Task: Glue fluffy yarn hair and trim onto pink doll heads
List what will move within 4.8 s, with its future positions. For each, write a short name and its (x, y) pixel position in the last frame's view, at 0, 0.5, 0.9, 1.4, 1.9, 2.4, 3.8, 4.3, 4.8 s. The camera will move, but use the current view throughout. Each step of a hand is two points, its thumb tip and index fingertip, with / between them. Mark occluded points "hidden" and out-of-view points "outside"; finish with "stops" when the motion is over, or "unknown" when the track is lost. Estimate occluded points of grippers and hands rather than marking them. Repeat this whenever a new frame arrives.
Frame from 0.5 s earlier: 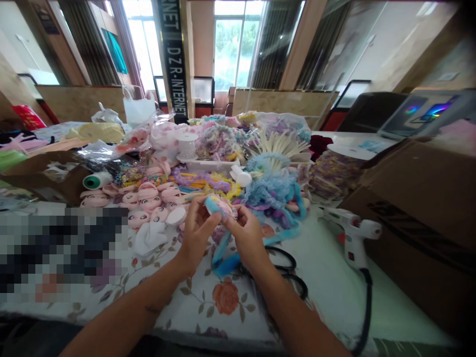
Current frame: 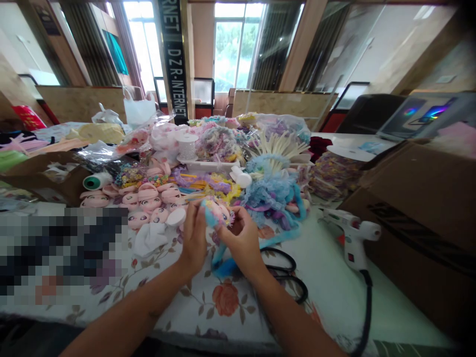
pink doll head with yarn hair: (217, 213) (213, 216) (213, 216) (218, 210) (225, 205) (217, 207) (227, 225) (234, 224) (197, 201)
fluffy blue yarn strand: (227, 266) (223, 267) (223, 267) (226, 266) (229, 264) (228, 269) (248, 246) (252, 242) (241, 241)
black scissors: (275, 272) (275, 272) (275, 272) (275, 272) (275, 272) (275, 272) (275, 272) (275, 272) (261, 274)
right hand: (215, 225)/(224, 216) (211, 228)/(220, 219) (210, 229)/(219, 220) (216, 222)/(225, 215) (225, 213)/(231, 208) (213, 222)/(227, 200) (246, 237)/(242, 208) (240, 233)/(237, 217) (275, 272)/(268, 259)

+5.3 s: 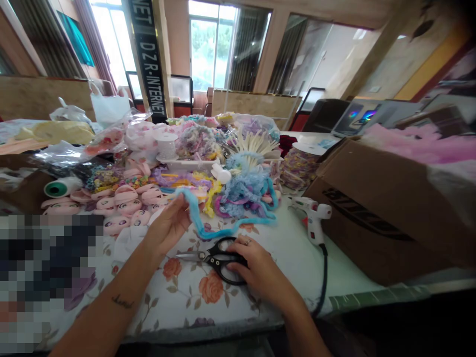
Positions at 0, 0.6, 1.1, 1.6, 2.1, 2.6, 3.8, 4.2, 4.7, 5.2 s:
pink doll head with yarn hair: (183, 197) (204, 203) (172, 189) (184, 195) (202, 203) (190, 201) (184, 194) (197, 197) stops
fluffy blue yarn strand: (222, 232) (227, 232) (227, 232) (221, 269) (224, 274) (222, 245) (207, 245) (210, 243) (213, 243) (214, 242)
black scissors: (219, 260) (204, 259) stops
white hot glue gun: (312, 215) (312, 215) (312, 215) (312, 215) (312, 215) (312, 215) (312, 215) (312, 215) (313, 213) (330, 225)
left hand: (184, 193)/(186, 194) (199, 205)/(198, 200) (169, 192)/(170, 188) (177, 197)/(183, 198) (196, 205)/(195, 215) (187, 200)/(188, 210) (178, 192)/(177, 204) (188, 195)/(186, 207) (189, 200)/(191, 201) (189, 199)/(193, 197)
right hand: (232, 263)/(223, 255) (219, 234)/(220, 221) (220, 239)/(216, 229) (216, 254)/(216, 253) (247, 223)/(239, 223) unknown

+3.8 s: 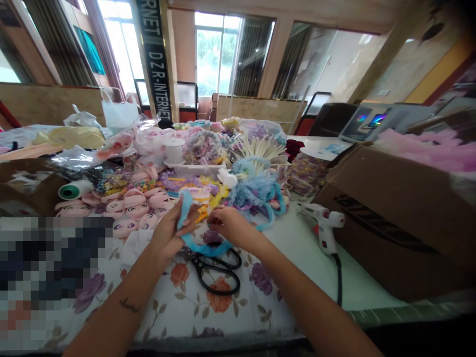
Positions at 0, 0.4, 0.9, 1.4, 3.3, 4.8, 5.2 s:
pink doll head with yarn hair: (193, 199) (204, 203) (208, 203) (205, 202) (206, 207) stops
white hot glue gun: (324, 223) (324, 223) (323, 221) (344, 234) hidden (253, 259) (253, 259)
left hand: (186, 197)/(186, 210) (196, 201)/(194, 212) (196, 205)/(199, 206) (197, 204)/(200, 202) (210, 214)/(203, 198) (213, 218)/(207, 199) (213, 217)/(207, 199)
right hand: (215, 225)/(208, 226) (216, 221)/(210, 218) (315, 234)/(324, 239) (313, 236)/(307, 241) unknown

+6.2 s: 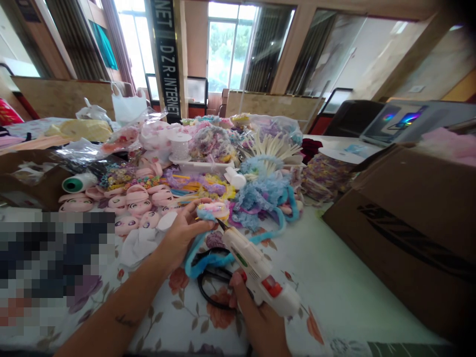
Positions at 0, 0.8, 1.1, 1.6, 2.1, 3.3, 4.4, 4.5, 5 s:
right hand: (237, 272)/(234, 293) (239, 271)/(234, 293) (239, 271)/(235, 293) (239, 271)/(236, 293) (239, 272)/(235, 295) (241, 271)/(238, 294) (242, 272)/(237, 291) (242, 271)/(237, 291) (239, 271)/(234, 276)

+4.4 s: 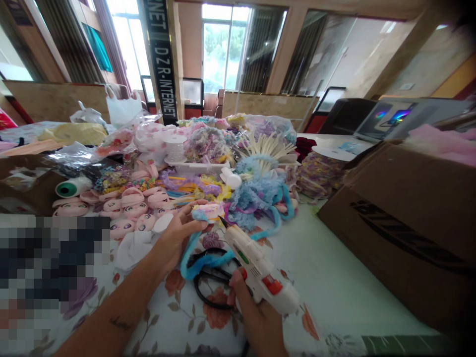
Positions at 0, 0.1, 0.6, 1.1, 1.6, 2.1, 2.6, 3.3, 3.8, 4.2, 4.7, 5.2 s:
pink doll head with yarn hair: (207, 211) (207, 211) (206, 210) (201, 205) (199, 204) (196, 201) (191, 199) (200, 206) (201, 206) (202, 208) (203, 210) (205, 220)
fluffy blue yarn strand: (216, 261) (216, 261) (215, 261) (226, 259) (225, 260) (207, 263) (209, 265) (210, 259) (213, 258) (214, 257) stops
white hot glue gun: (260, 270) (259, 270) (256, 270) (362, 255) (342, 231) (343, 237) stops
left hand: (209, 221)/(206, 202) (209, 221)/(206, 201) (207, 219)/(205, 200) (198, 215)/(193, 205) (203, 217)/(196, 193) (197, 209)/(193, 188) (187, 199)/(186, 190) (194, 204)/(194, 195) (196, 205)/(195, 197) (198, 207)/(198, 197) (199, 209)/(200, 198) (198, 213)/(200, 209)
right hand: (236, 271)/(233, 290) (237, 270)/(233, 290) (233, 270)/(229, 276) (327, 250)/(322, 260) (331, 244)/(339, 247) (193, 232)/(209, 225) (206, 221)/(204, 215) (208, 224)/(205, 223) (214, 218)/(213, 217) (215, 218)/(214, 219) (213, 219)/(219, 221) (206, 227)/(210, 212)

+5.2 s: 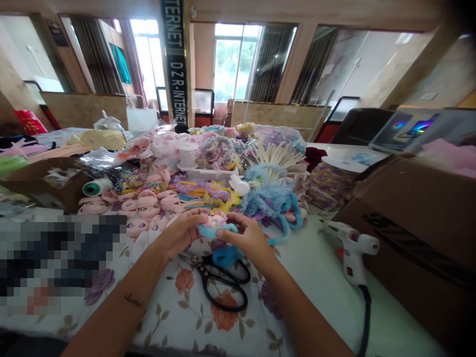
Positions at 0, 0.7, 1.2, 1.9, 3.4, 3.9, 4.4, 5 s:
pink doll head with yarn hair: (215, 223) (219, 216) stops
left hand: (209, 216)/(211, 212) (206, 205)/(213, 210) (218, 221)/(215, 204) (210, 210)/(214, 206) (210, 215)/(212, 205) (208, 213)/(211, 206) (205, 210)/(208, 206) (213, 221)/(215, 207)
right hand: (216, 230)/(220, 216) (218, 225)/(229, 217) stops

